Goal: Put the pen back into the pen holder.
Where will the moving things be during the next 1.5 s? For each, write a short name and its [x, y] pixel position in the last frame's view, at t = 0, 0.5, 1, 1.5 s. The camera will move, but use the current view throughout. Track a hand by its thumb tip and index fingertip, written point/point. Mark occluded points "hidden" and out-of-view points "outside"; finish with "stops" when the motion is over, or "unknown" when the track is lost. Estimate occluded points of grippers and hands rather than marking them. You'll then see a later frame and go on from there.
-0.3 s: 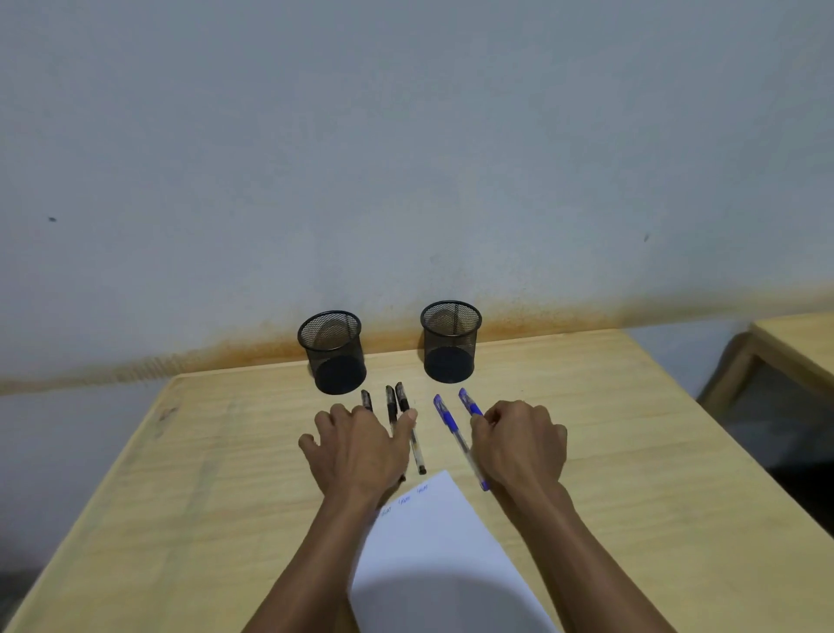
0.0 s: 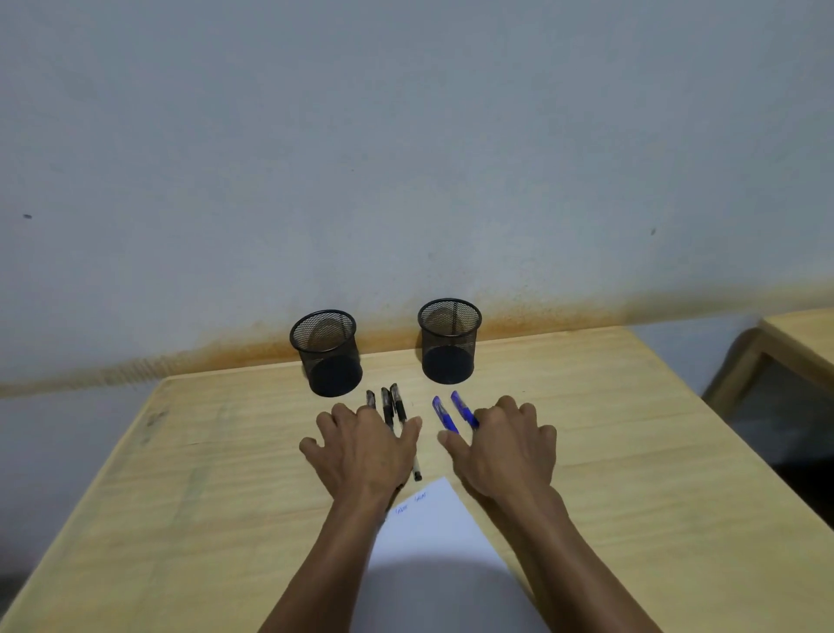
bunch of black pens: [394, 426] [392, 418] [352, 366] [289, 284]
bunch of blue pens: [464, 431] [458, 427] [495, 371] [460, 287]
left hand: [413, 414]/[372, 433] [389, 427]/[372, 413] [376, 342]/[372, 360] [294, 246]/[314, 245]
right hand: [442, 424]/[477, 428] [467, 439]/[469, 430] [457, 352]/[461, 373] [446, 245]/[427, 264]

